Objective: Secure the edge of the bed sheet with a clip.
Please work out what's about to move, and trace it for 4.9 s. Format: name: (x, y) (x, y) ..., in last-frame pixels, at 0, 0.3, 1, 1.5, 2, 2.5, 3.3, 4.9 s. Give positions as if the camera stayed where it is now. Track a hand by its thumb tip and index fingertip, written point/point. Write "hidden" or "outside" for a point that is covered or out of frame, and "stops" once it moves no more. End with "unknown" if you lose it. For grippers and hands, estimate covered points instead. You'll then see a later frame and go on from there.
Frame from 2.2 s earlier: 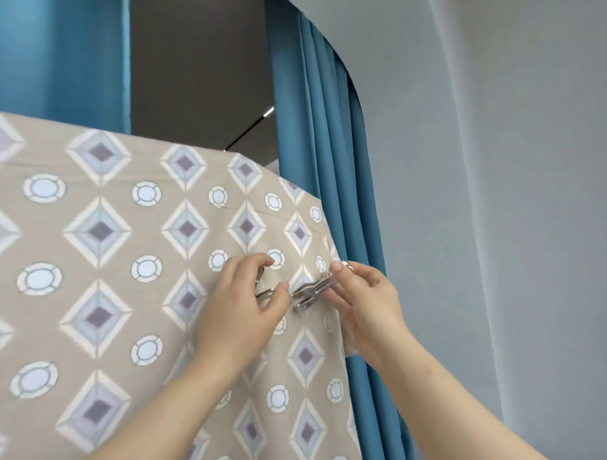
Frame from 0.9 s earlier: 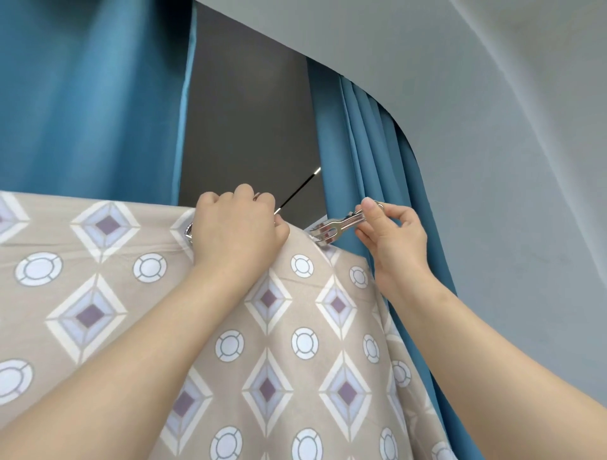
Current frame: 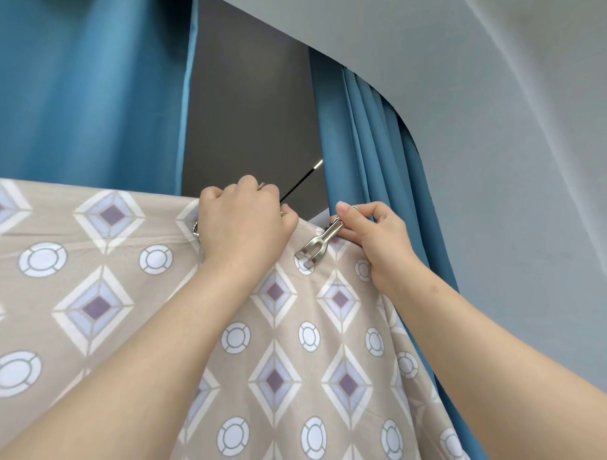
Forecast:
metal clothes clip: (323, 238) (326, 235) (334, 227) (334, 227) (334, 227) hidden hidden hidden
metal clothes clip: (197, 228) (197, 228) (219, 259) (166, 448) hidden hidden hidden hidden
left hand: (277, 196)/(268, 201) (279, 194)/(270, 201) (242, 208)/(223, 206) (87, 344)/(147, 365) unknown
right hand: (333, 203)/(347, 213) (336, 203)/(348, 227) (334, 241)/(342, 224) outside/(190, 452) unknown

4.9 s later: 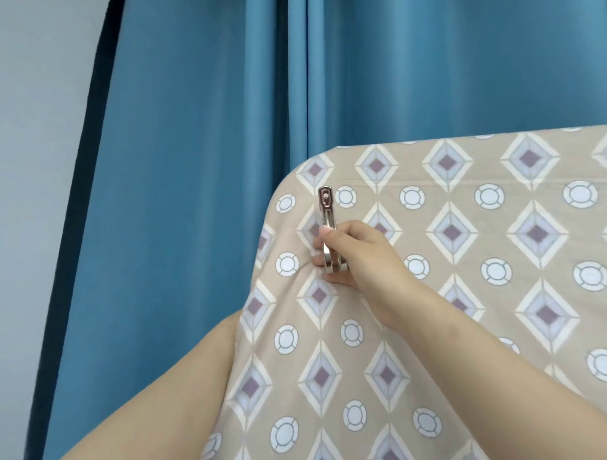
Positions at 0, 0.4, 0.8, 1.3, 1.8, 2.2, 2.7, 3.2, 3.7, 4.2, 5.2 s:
metal clothes clip: (328, 230) (316, 233) (312, 223) (280, 217) (257, 223) (209, 220) (156, 235) (177, 228) (208, 194) (234, 168) (240, 177)
right hand: (316, 225)/(323, 238) (307, 227)/(311, 246) (299, 219)/(311, 230) (275, 222)/(275, 228) (255, 232)/(242, 227) (264, 222)/(262, 202) (227, 252)/(235, 250) (253, 219)/(269, 216) (286, 156)/(309, 167) (297, 149)/(324, 152) (296, 155)/(324, 157)

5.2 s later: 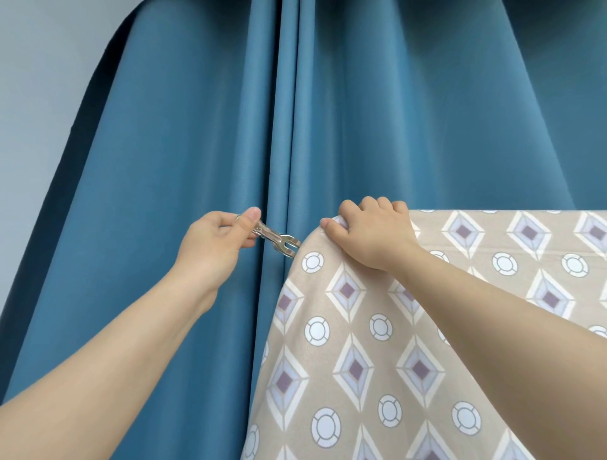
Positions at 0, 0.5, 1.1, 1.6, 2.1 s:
metal clothes clip: (271, 236) (275, 233) (286, 235) (296, 240) (295, 240)
left hand: (254, 204)/(255, 222) (251, 195)/(254, 215) (264, 197)/(265, 217) (275, 202)/(282, 227) (275, 202)/(284, 226)

